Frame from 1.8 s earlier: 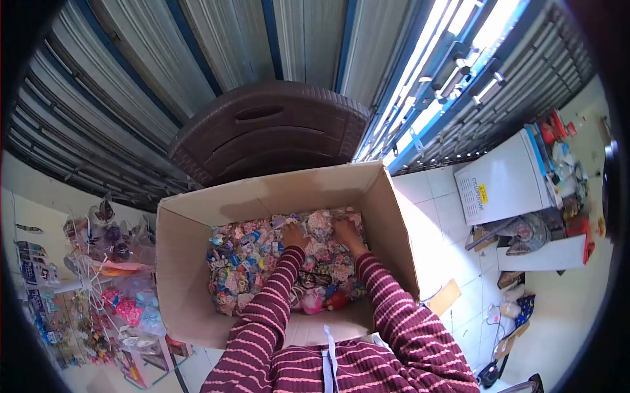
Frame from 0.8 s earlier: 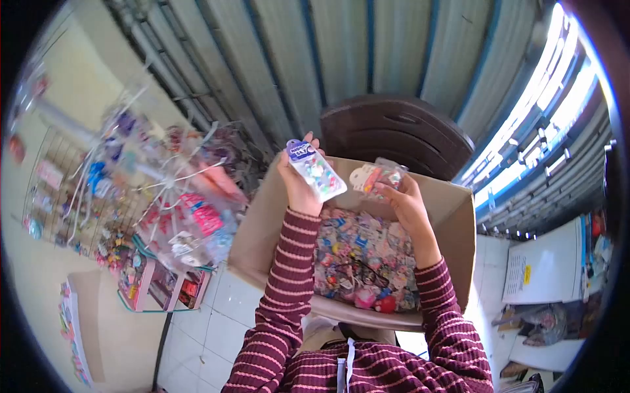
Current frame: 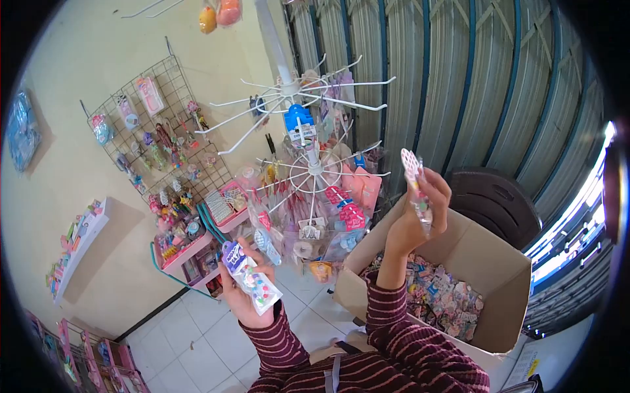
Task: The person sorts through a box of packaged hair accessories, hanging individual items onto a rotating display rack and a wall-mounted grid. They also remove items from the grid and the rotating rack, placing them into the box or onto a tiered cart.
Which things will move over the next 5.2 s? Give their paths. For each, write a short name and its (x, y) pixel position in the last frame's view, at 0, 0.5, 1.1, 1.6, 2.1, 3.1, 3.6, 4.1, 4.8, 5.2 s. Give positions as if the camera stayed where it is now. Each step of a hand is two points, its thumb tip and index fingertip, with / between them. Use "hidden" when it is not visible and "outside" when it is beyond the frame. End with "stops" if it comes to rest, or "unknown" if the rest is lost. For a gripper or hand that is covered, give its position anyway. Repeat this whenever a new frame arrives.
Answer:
purple-topped packet of pastel hair clips: (250, 278) (287, 267) (276, 258) (286, 262) (287, 265) (266, 253) (247, 232) (266, 209) (284, 194) (292, 133)
hair clip packet with white heart-patterned card: (416, 189) (354, 166) (342, 217) (382, 175) (337, 164) (318, 127) (310, 126) hidden hidden hidden
left hand: (220, 262)/(233, 241) (242, 260)/(262, 232) (234, 253)/(248, 233) (252, 248)/(270, 244) (256, 252)/(274, 246) (239, 237)/(257, 232) (225, 212)/(244, 206) (245, 184)/(268, 184) (272, 162)/(291, 168) (274, 150)/(273, 150)
right hand: (410, 184)/(416, 180) (350, 173)/(355, 162) (348, 225)/(346, 215) (381, 183)/(381, 174) (341, 181)/(335, 169) (337, 151)/(322, 139) (333, 134)/(327, 136) (393, 82)/(385, 97) (392, 80)/(384, 94) (437, 154)/(425, 142)

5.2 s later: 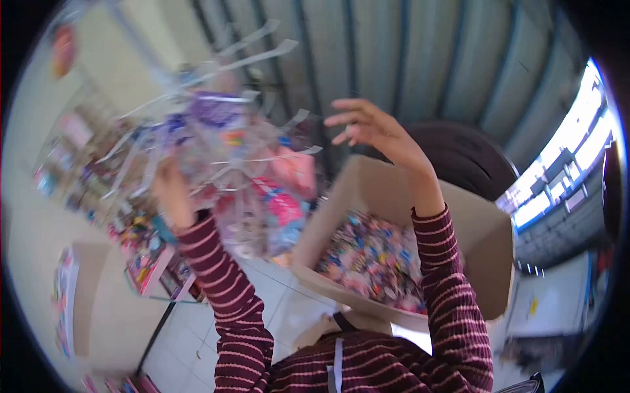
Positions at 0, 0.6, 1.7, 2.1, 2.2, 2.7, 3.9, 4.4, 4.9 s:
purple-topped packet of pastel hair clips: (179, 142) hidden hidden hidden hidden (184, 155) (184, 155) (184, 155) hidden
blue-topped packet of gold hair clips: hidden hidden (412, 230) (364, 186) (339, 200) (245, 275) (228, 274) (220, 280) (200, 298)
purple-topped packet of orange and pink hair clips: hidden hidden (426, 216) (434, 188) (417, 193) (311, 223) (243, 134) (177, 162) hidden
left hand: (170, 166)/(173, 163) (421, 212)/(418, 210) (411, 229)/(407, 229) (353, 176)/(366, 181) (313, 186)/(346, 192) (225, 277)/(239, 249) (212, 278)/(221, 260) (204, 285)/(213, 267) (192, 300)/(194, 287)
right hand: (362, 124)/(345, 109) (438, 221)/(437, 219) (430, 213)/(431, 214) (433, 171)/(424, 166) (412, 172)/(401, 169) (311, 185)/(272, 197) (214, 114)/(216, 117) (201, 173)/(200, 134) (208, 142)/(215, 133)

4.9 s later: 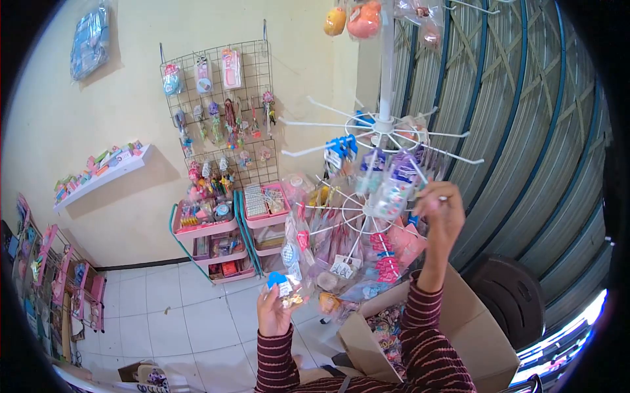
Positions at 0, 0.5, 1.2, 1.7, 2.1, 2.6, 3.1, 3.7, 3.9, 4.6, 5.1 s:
blue-topped packet of gold hair clips: (285, 292) (291, 296) (283, 224) (353, 227) (359, 223) (361, 224) (372, 186) (392, 171) stops
left hand: (273, 287)/(282, 279) (277, 287)/(285, 280) (267, 211)/(271, 216) (342, 207)/(348, 210) (352, 202)/(356, 205) (357, 203)/(357, 209) (363, 168)/(361, 180) (429, 289)/(430, 285) (444, 295)/(439, 292) (398, 320)/(389, 310) (404, 310)/(399, 308)
right hand: (430, 199)/(430, 195) (498, 153)/(495, 148) (375, 206)/(376, 180) (449, 192)/(438, 181) (452, 191)/(441, 181) (453, 190)/(441, 180) (452, 189)/(441, 178) (480, 273)/(477, 262) (458, 310)/(457, 305) (402, 312)/(405, 309) (425, 312)/(434, 305)

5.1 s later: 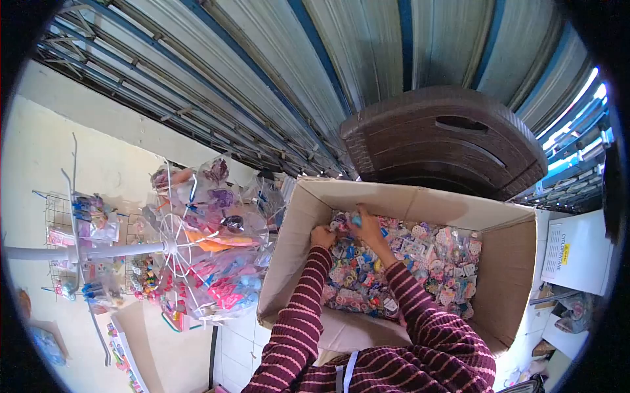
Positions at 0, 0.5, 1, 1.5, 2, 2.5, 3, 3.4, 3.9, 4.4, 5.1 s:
white rotating display rack: (103, 253) (103, 253) (103, 253) (103, 253) (96, 255) (95, 264) stops
blue accessory packet with pink dotted card: (352, 222) (342, 232) (93, 344) hidden hidden hidden hidden hidden hidden hidden hidden
brown hair ties with white flower and pink tag: (329, 232) (312, 235) (229, 351) (192, 366) (188, 357) (178, 356) (151, 354) (162, 344) (168, 353) (167, 356) (135, 315)
left hand: (336, 231)/(332, 231) (300, 240)/(305, 232) (212, 341)/(210, 341) (182, 360)/(177, 363) (179, 351)/(169, 351) (167, 348)/(163, 351) (140, 344)/(134, 347) (153, 337)/(143, 334) (160, 347)/(156, 348) (161, 350)/(164, 353) (142, 325)/(143, 321)
right hand: (353, 224)/(357, 206) (350, 239)/(348, 212) (109, 374)/(71, 342) unknown

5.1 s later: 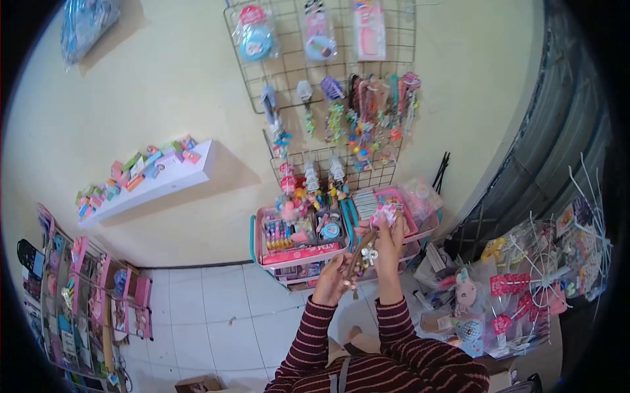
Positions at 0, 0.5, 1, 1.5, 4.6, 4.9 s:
brown hair ties with white flower and pink tag: (370, 243) (344, 207) (355, 193) (404, 158) hidden hidden
left hand: (339, 257)/(349, 255) (325, 224)/(328, 212) (345, 212)/(352, 214) (389, 174)/(392, 174) unknown
right hand: (382, 218)/(383, 212) (350, 184)/(352, 184) (362, 166)/(360, 168) (419, 128)/(414, 127) unknown

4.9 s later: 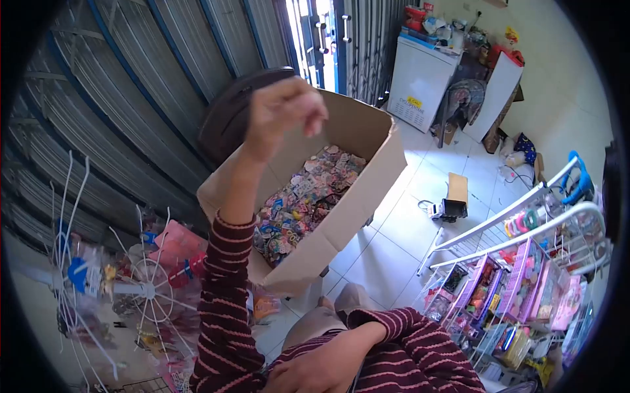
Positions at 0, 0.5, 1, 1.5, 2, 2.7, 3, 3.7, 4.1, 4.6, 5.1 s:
black braided hair tie with orange bead: hidden hidden (314, 153) (322, 206) (308, 192) (231, 124) (199, 204) outside outside outside hidden
black braided hair tie with green bead: hidden hidden (325, 146) (326, 191) (299, 174) (259, 134) (244, 159) outside hidden hidden hidden
left hand: (312, 102)/(317, 116) (324, 116)/(318, 115) (299, 140)/(297, 139) (316, 208)/(315, 209) (304, 189)/(303, 195) (222, 134)/(229, 139) (196, 227)/(201, 219) outside unknown
right hand: outside (335, 211)/(326, 214) (346, 130)/(344, 139) (329, 191)/(327, 192) (301, 177)/(300, 175) (255, 132)/(247, 124) (250, 159)/(239, 152) outside outside unknown

